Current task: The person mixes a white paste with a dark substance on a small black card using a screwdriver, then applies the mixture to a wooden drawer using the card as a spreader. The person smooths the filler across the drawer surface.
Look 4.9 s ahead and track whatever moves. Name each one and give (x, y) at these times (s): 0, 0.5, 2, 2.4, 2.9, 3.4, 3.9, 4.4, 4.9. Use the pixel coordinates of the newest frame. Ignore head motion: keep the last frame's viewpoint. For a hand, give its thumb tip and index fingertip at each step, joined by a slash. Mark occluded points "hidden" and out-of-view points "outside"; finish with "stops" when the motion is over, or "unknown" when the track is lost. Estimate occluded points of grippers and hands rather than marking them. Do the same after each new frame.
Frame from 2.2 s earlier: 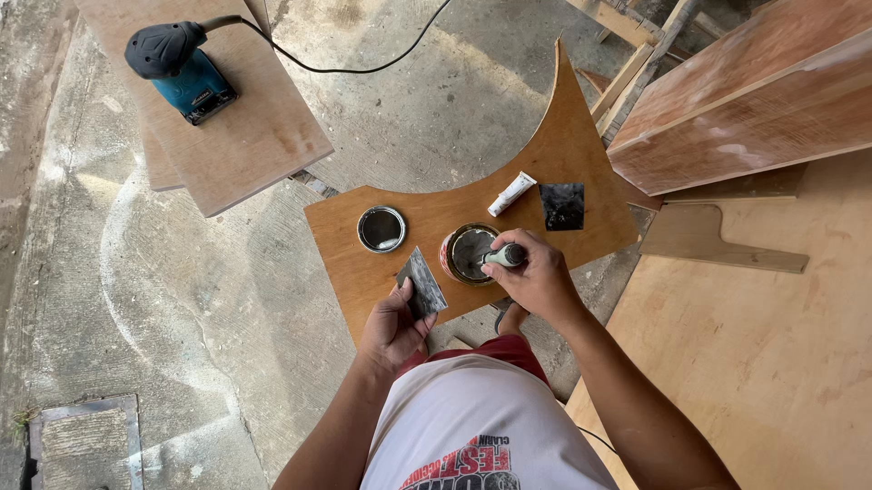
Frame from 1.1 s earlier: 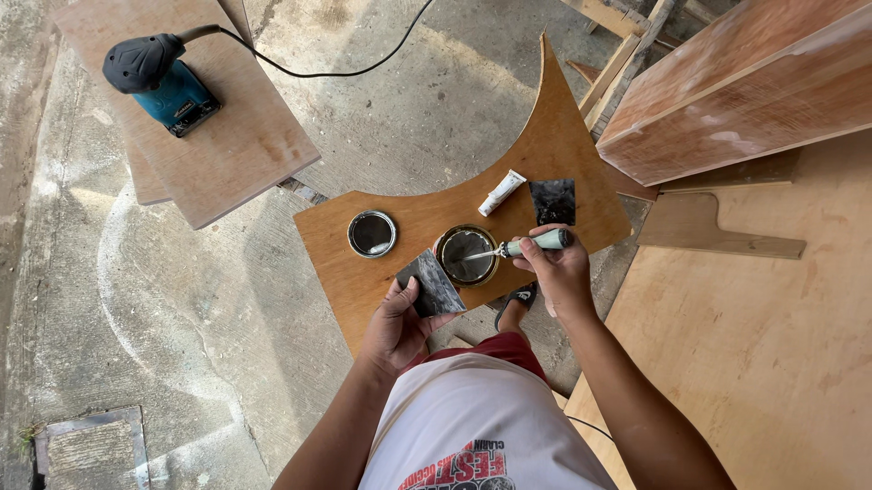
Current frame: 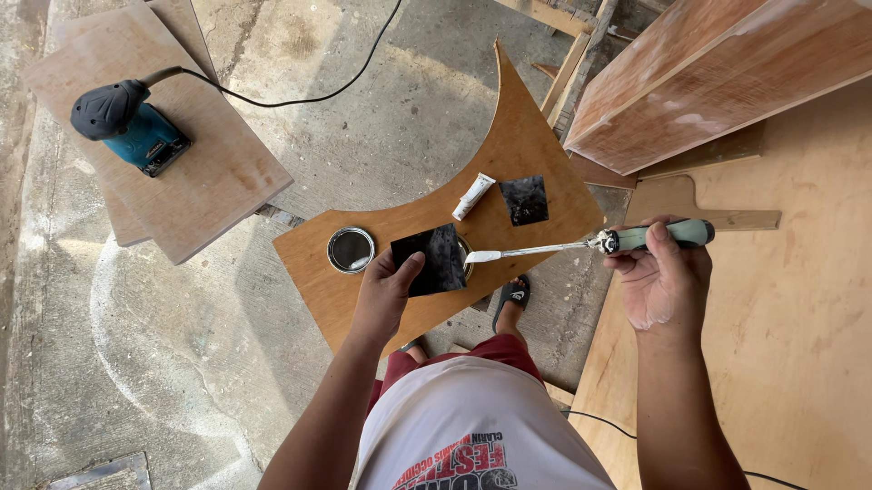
black mixing card with white paste: (429, 260) (438, 270) (424, 267) (423, 262) (425, 262) (423, 271) (412, 268) (384, 260) (312, 282)
screwdriver with green handle: (594, 244) (554, 259) (531, 266) (527, 269) (526, 271) (528, 268) (504, 274) (518, 246) (450, 227)
left hand: (421, 254)/(427, 255) (436, 259)/(432, 258) (419, 255)/(419, 258) (423, 245)/(421, 249) (421, 247)/(421, 250) (421, 258)/(421, 260) (412, 254)/(411, 254) (372, 256)/(369, 254) (302, 279)/(307, 268)
right hand: (654, 227)/(649, 226) (599, 248)/(606, 242) (562, 275)/(541, 251) (561, 289)/(538, 256) (555, 293)/(535, 257) (565, 283)/(544, 258) (555, 301)/(521, 277) (563, 272)/(531, 254) (466, 259)/(468, 241)

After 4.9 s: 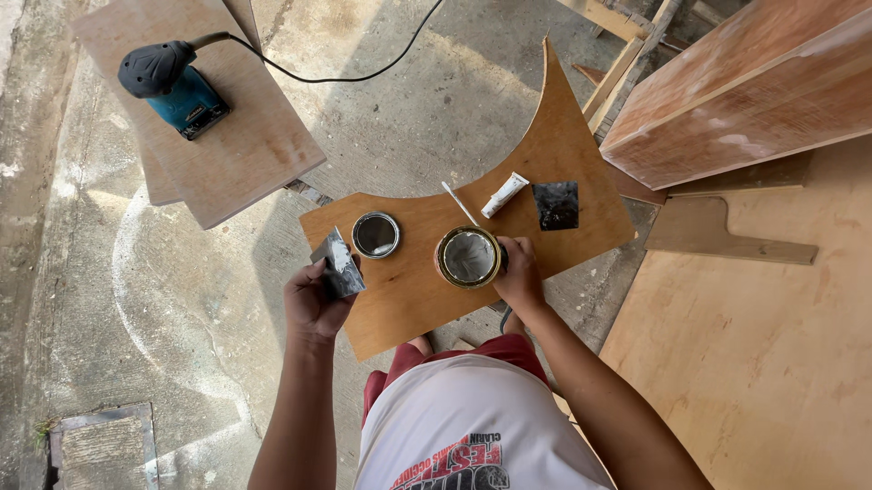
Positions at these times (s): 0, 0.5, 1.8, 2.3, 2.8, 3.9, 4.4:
black mixing card with white paste: (338, 264) (343, 268) (377, 265) (384, 261) (404, 254) (547, 181) (509, 177)
round metal can lid: (376, 234) (376, 234) (466, 257) (461, 250) (463, 262) (456, 259) (456, 259)
white hardener tube: (507, 193) (507, 193) (507, 193) (507, 193) (507, 193) (590, 223) (567, 210)
small white tube cap: (488, 212) (488, 212) (488, 212) (488, 212) (488, 212) (618, 214) (596, 196)
left hand: (329, 261)/(334, 250) (332, 271)/(335, 262) (370, 255)/(380, 241) (377, 246)/(384, 234) (389, 247)/(397, 240) (528, 201)/(542, 203) (501, 202)/(512, 200)
right hand: (491, 259)/(495, 241) (412, 203)/(404, 202) (481, 282)/(480, 283) (432, 275)/(436, 246) (479, 246)/(477, 228) (646, 225)/(636, 202) (649, 198)/(641, 189)

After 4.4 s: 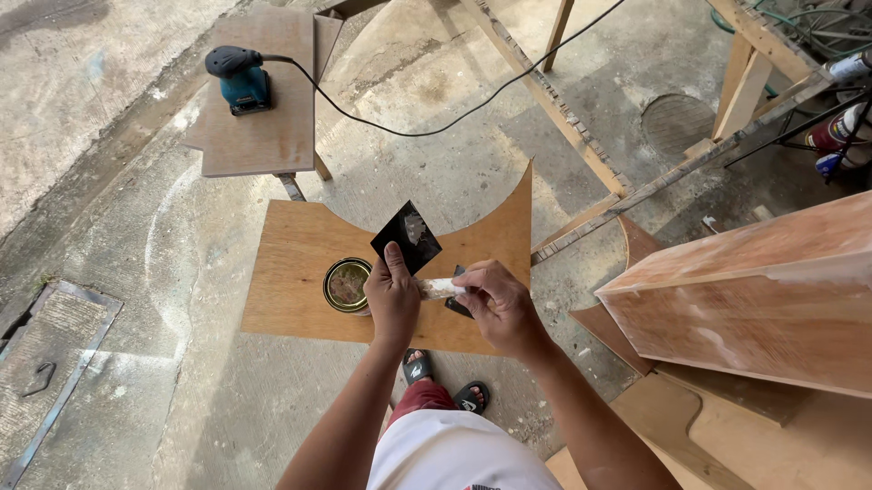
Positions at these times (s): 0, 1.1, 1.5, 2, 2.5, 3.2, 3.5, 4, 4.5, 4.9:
black mixing card with white paste: (407, 238) (386, 284) (380, 277) (328, 321) (342, 298) (374, 254) (364, 267) (406, 270) (476, 255) (478, 260)
white hardener tube: (440, 287) (436, 318) (421, 313) (375, 358) (390, 333) (492, 253) (472, 242) (529, 243) (590, 244) (575, 237)
small white tube cap: (465, 286) (462, 304) (468, 267) (428, 263) (435, 276) stops
left hand: (387, 253)/(406, 258) (377, 301)/(400, 323) (362, 299)/(385, 298) (311, 344)/(343, 345) (326, 317)/(348, 338) (348, 273)/(386, 288) (333, 271)/(350, 303) (378, 266)/(401, 286) (447, 244)/(465, 268) (453, 247)/(473, 272)
right hand: (461, 291)/(455, 280) (460, 319)/(452, 306) (469, 276)/(472, 265) (431, 268)/(422, 261) (417, 349)/(405, 327) (499, 267)/(487, 253) (477, 266)/(475, 236) (561, 220)/(533, 219) (619, 215)/(600, 210) (596, 216)/(586, 207)

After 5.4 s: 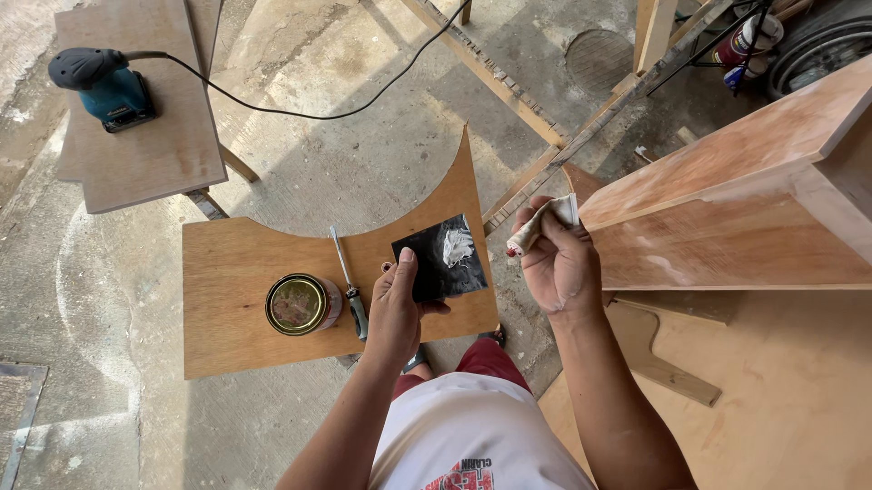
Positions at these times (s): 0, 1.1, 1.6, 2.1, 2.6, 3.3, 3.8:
black mixing card with white paste: (440, 259) (470, 262) stops
white hardener tube: (542, 225) (567, 237) (551, 245) (564, 247) (565, 249) (559, 248) (553, 246)
left hand: (407, 252)/(428, 275) (441, 251)/(458, 278) stops
right hand: (543, 214)/(537, 198) (568, 231)/(559, 212) (542, 241)/(535, 219) (550, 237)/(542, 225) (543, 241)/(541, 232) (535, 242)/(533, 232) (528, 239)/(526, 233)

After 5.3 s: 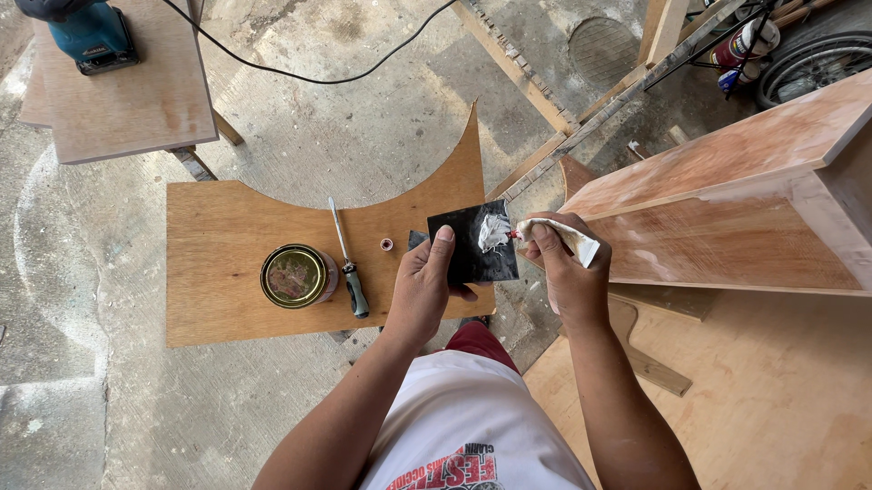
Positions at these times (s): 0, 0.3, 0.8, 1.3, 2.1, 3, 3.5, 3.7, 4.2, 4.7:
black mixing card with white paste: (474, 244) (471, 245) (442, 237) (334, 270) (368, 285) (387, 270) (398, 266) (402, 266) (397, 271) (395, 271)
white hardener tube: (559, 237) (551, 239) (526, 223) (451, 215) (441, 212) stops
black spreader card: (417, 240) (417, 240) (417, 240) (417, 240) (418, 259) (439, 268) (446, 269) (452, 268) (448, 270) (425, 312)
left hand: (449, 228)/(472, 256) (447, 229)/(470, 255) (416, 224)/(434, 247) (301, 264)/(327, 278) (343, 271)/(364, 290) (361, 260)/(378, 279) (372, 255)/(388, 274) (375, 255)/(388, 275) (372, 258)/(389, 279) (370, 261)/(387, 282)
right hand: (534, 226)/(530, 222) (531, 226)/(528, 222) (500, 225)/(511, 213) (453, 219)/(460, 218) (415, 295)/(415, 251) (432, 299)/(439, 277) (439, 332)/(426, 305) (417, 340)/(432, 291) (414, 339)/(429, 271) (418, 348)/(431, 274)

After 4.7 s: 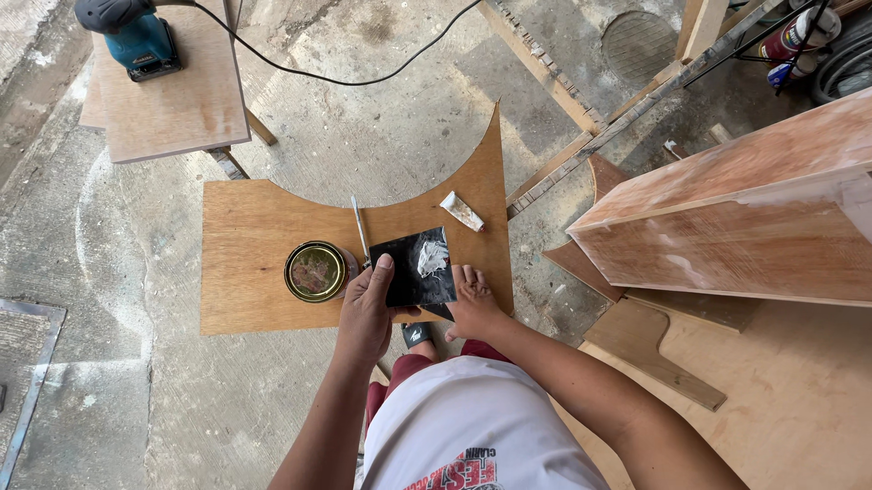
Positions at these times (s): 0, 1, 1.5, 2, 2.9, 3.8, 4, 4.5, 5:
black mixing card with white paste: (413, 268) (439, 261) (476, 261) (575, 283) (623, 302) (645, 251) (678, 253) (729, 258) (708, 266)
black spreader card: (441, 309) (521, 279) (573, 295) (658, 290) (659, 291) (735, 278) (722, 292) (755, 298) (756, 282)
left hand: (388, 257)/(405, 278) (423, 245)/(430, 263) (465, 241)/(469, 259) (582, 260)/(580, 273) (625, 274)/(624, 291) (640, 239)/(632, 239) (679, 247)/(670, 242) (734, 248)/(723, 238) (706, 253)/(697, 242)
right hand: (435, 345)/(451, 272) (531, 286)/(533, 280) (587, 306)/(590, 276) (679, 273)/(685, 265) (683, 275)/(681, 262) (781, 316)/(780, 302) (739, 334)/(732, 325) (777, 316)/(769, 297) (774, 300)/(774, 280)

